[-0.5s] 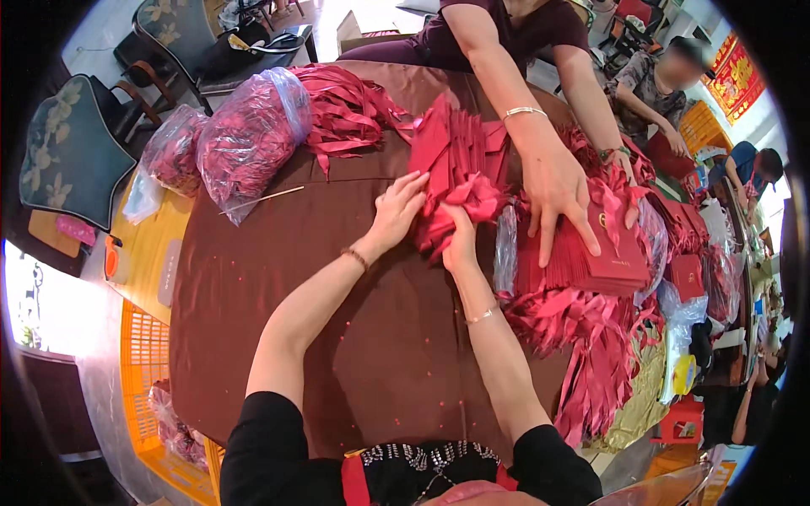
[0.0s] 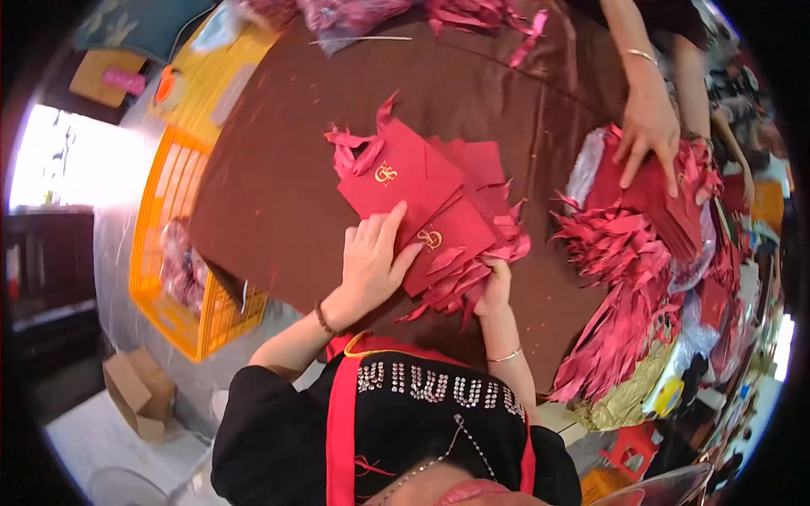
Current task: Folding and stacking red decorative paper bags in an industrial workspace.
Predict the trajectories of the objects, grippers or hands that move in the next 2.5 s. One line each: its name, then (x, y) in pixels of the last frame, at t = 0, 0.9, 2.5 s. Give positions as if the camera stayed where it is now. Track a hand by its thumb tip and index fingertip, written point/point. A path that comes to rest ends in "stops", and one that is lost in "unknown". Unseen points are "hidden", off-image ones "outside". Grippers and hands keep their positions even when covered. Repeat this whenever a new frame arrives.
stack of red paper bags with ribbons: (463, 228) (430, 224) (454, 232)
red paper bag with gold logo and ribbon: (396, 177) (319, 156) (358, 231)
left hand: (417, 253)/(406, 214) (294, 189)/(293, 169) (293, 252)/(320, 243)

